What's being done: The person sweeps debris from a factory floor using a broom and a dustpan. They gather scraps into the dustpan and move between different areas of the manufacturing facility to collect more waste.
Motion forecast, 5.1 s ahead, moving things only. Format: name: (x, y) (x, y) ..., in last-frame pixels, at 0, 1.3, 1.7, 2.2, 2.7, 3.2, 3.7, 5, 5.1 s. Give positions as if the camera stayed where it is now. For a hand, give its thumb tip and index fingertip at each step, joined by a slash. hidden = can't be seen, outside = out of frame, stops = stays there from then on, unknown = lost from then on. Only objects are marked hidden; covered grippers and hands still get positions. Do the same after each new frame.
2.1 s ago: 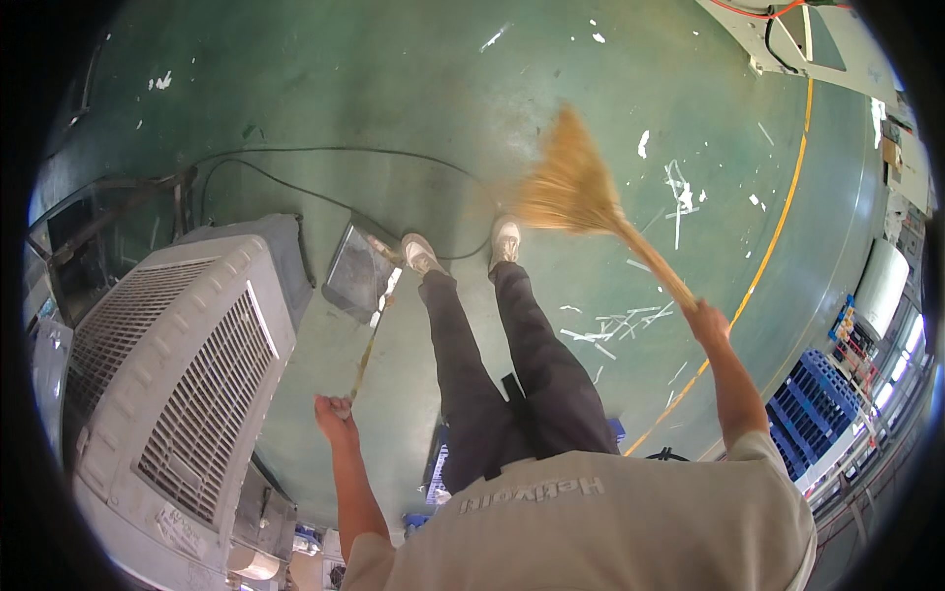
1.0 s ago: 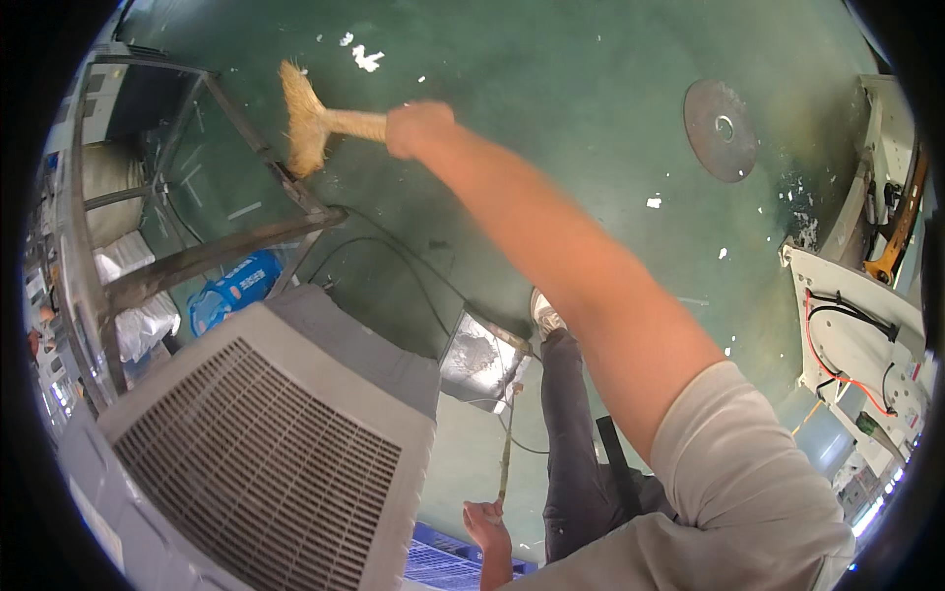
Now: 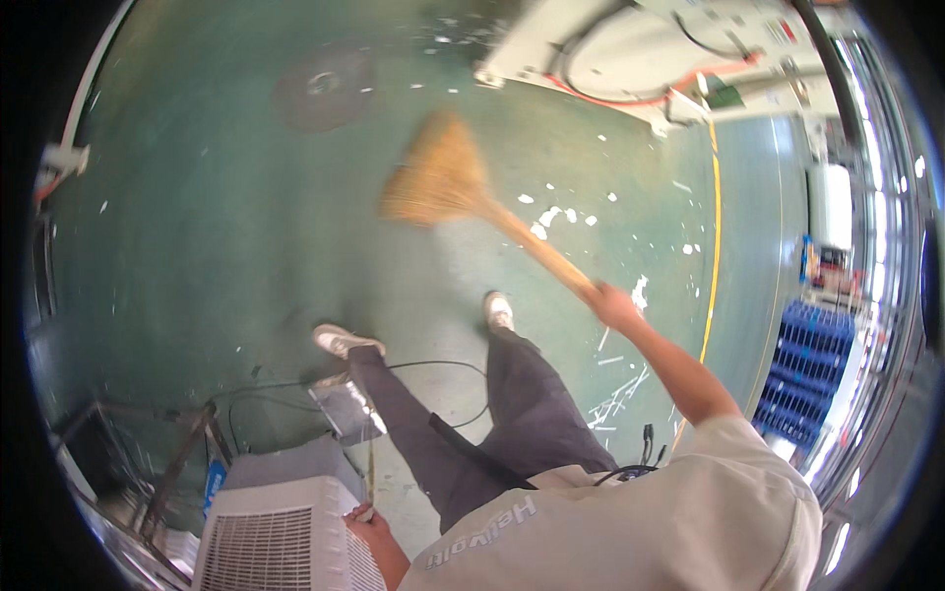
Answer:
straw broom: (464, 192) (658, 210) (686, 349) (739, 238) (712, 308) (741, 313) (695, 398) (694, 427) (708, 414)
long-handled metal dustpan: (351, 409) (591, 335) (653, 290) (693, 234) (708, 229) (724, 259) (731, 315) (727, 396) (731, 400)
left hand: (339, 513)/(350, 515) (575, 410)/(586, 419) (663, 306)/(669, 319) (699, 233)/(702, 245) (725, 202)/(727, 212) (749, 235)/(748, 242) (768, 282)/(769, 287) (752, 379)/(754, 377) (753, 390)/(755, 386)
right hand: (582, 284)/(593, 293) (664, 260)/(659, 260) (704, 413)/(700, 420) (740, 301)/(734, 306) (724, 361)/(718, 371) (740, 357)/(733, 364) (701, 424)/(695, 429) (739, 403)/(738, 397) (765, 370)/(760, 369)

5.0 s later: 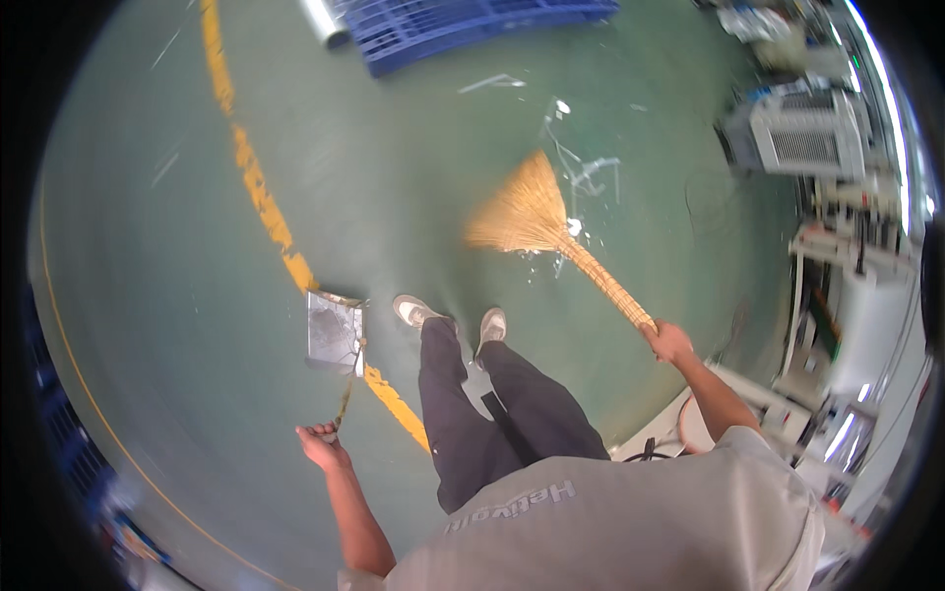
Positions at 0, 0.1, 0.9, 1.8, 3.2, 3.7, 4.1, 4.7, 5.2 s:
straw broom: (546, 226) (570, 269) (552, 514) (720, 266) (668, 49) (665, 63) (583, 97) (642, 207) (621, 296)
long-handled metal dustpan: (335, 331) (346, 331) (512, 346) (529, 258) (605, 251) (614, 237) (615, 239) (603, 359) (594, 366)
left hand: (300, 429)/(314, 436) (283, 414)/(298, 425) (394, 379)/(383, 414) (450, 323)/(455, 351) (647, 368)/(659, 377) (667, 355)/(679, 361) (679, 378)/(691, 382) (611, 419)/(606, 429) (596, 398)/(583, 407)
right hand: (641, 331)/(652, 335) (644, 411)/(653, 399) (503, 517)/(508, 510) (704, 337)/(702, 338) (689, 100)/(688, 99) (740, 122)/(730, 108) (649, 189)/(641, 168) (726, 264)/(719, 246) (726, 300)/(715, 288)

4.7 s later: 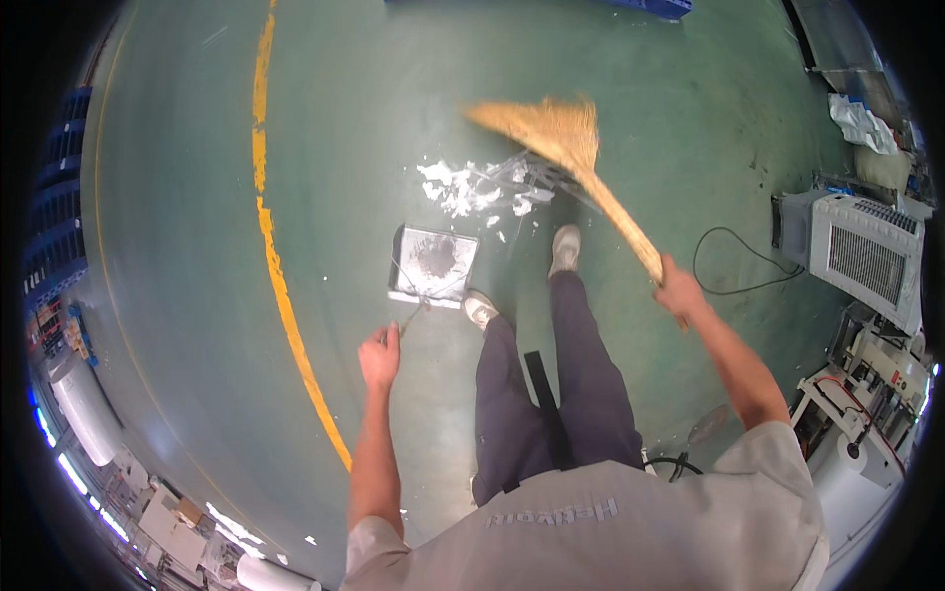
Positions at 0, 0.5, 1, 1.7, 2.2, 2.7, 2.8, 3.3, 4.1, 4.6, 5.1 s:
straw broom: (576, 157) (513, 241) (603, 228) (612, 286) (448, 310) (527, 289) (538, 256) (456, 331) (384, 398) (263, 277) (191, 57)
long-handled metal dustpan: (433, 267) (421, 269) (453, 258) (436, 267) (422, 249) (417, 275) (416, 283) (374, 358) (336, 378) (246, 304) (127, 201)
left hand: (393, 324)/(391, 337) (398, 295)/(390, 301) (443, 288)/(430, 294) (401, 300)/(389, 304) (415, 286)/(407, 282) (362, 328)/(347, 327) (355, 342)/(340, 343) (334, 416)/(329, 418) (336, 413)/(335, 412) (211, 371)/(222, 378) (118, 269)/(126, 278)
right hand: (658, 290)/(662, 264) (638, 339)/(633, 314) (587, 346)/(599, 334) (608, 422)/(621, 406) (430, 440)/(442, 427) (546, 433)/(558, 412) (556, 384)/(569, 364) (533, 424)/(539, 407) (432, 499)/(441, 484) (356, 429)/(366, 410) (216, 114)/(234, 101)

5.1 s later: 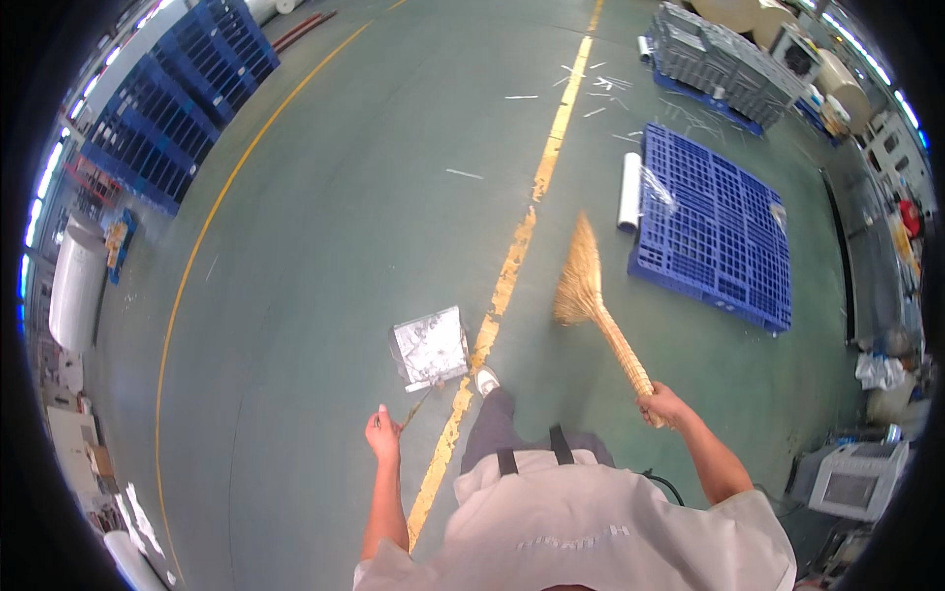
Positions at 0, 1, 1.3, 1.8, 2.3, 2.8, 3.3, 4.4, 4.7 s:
straw broom: (591, 298) (450, 129) (500, 104) (635, 75) (592, 49) (654, 76) (676, 49) (714, 40) (738, 64)
long-handled metal dustpan: (430, 349) (417, 177) (451, 132) (519, 76) (544, 54) (551, 52) (578, 29) (663, 15) (676, 30)
left hand: (382, 404)/(389, 418) (357, 190)/(374, 206) (402, 101)/(416, 108) (480, 41)/(490, 44) (508, 27)/(514, 30) (517, 22)/(519, 24) outside outside outside
right hand: (638, 399)/(642, 393) (491, 140)/(492, 144) (549, 110)/(554, 114) (667, 73)/(676, 76) (624, 57)/(633, 64) (674, 76)/(681, 82) (686, 65)/(688, 74) (720, 47)/(721, 56) (748, 76)/(750, 84)

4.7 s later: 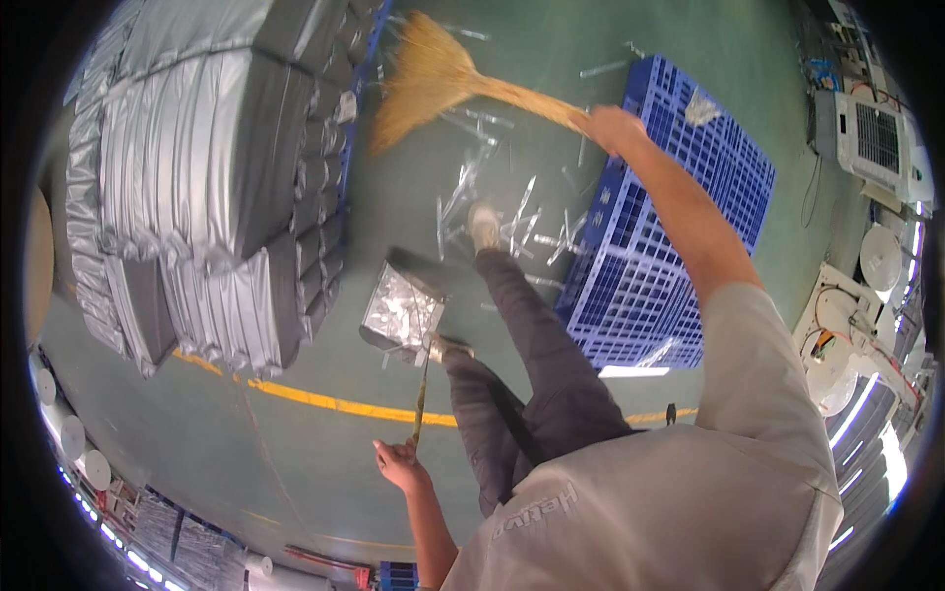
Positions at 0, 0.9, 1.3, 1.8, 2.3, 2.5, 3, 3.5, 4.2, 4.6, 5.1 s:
straw broom: (455, 81) (543, 59) outside (566, 117) (593, 121) (556, 207) (603, 136) (543, 281) (439, 229) (502, 335) (570, 268)
long-handled metal dustpan: (403, 310) (437, 214) (437, 226) (444, 219) (450, 233) (437, 275) (425, 311) (432, 331) (419, 374) (409, 401) (421, 383)
left hand: (371, 442)/(388, 452) (381, 377)/(402, 392) (367, 374)/(386, 390) (381, 356)/(398, 374) (367, 366)/(379, 386) (375, 367)/(385, 379) (383, 399)/(387, 411) (406, 419)/(408, 432) (407, 458)/(415, 466) (402, 455)/(399, 456) (396, 441)/(389, 440)
right hand: (576, 131)/(597, 141) (673, 146)/(684, 179) (550, 25)/(566, 45) (666, 243)/(662, 278) (594, 218)/(576, 237) (574, 320)/(556, 341) (615, 235)/(597, 257) (570, 400)/(554, 415) (498, 327)/(507, 334) (579, 440)/(581, 443) (577, 359)/(593, 327)

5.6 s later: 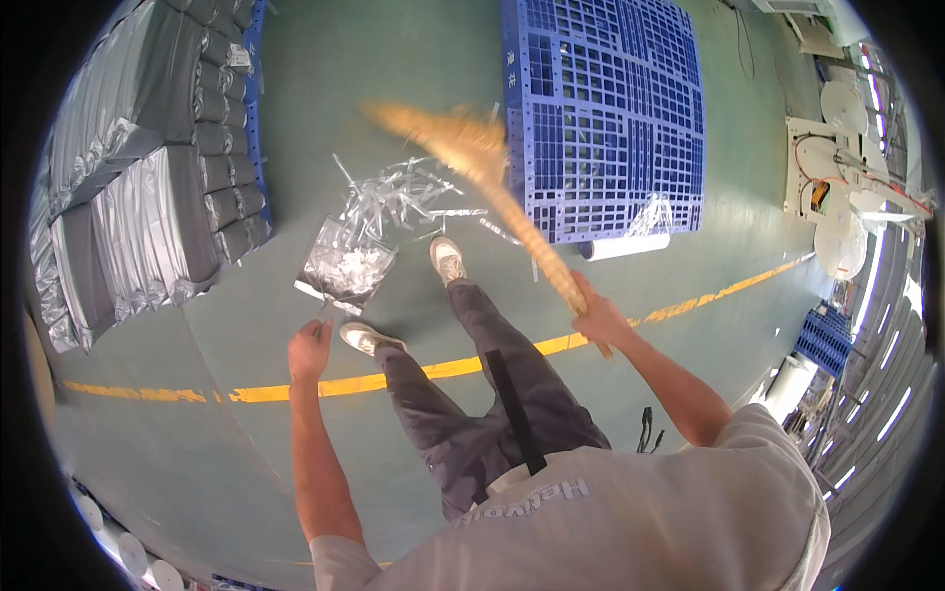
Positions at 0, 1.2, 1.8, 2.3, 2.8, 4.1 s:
straw broom: (481, 171) (529, 345) (450, 349) (431, 257) (434, 252) (331, 376)
long-handled metal dustpan: (345, 266) (332, 288) (334, 285) (321, 293) (309, 296) (276, 323)
left hand: (329, 322)/(321, 332) (293, 329)/(282, 328) (294, 327)/(284, 324) (290, 322)/(282, 318) (294, 318)/(285, 314) (278, 354)/(271, 346)
right hand: (573, 318)/(573, 267) (518, 491)/(539, 458) (461, 482)/(479, 445) (404, 383)/(429, 350) (515, 403)/(519, 354) (393, 508)/(397, 473)

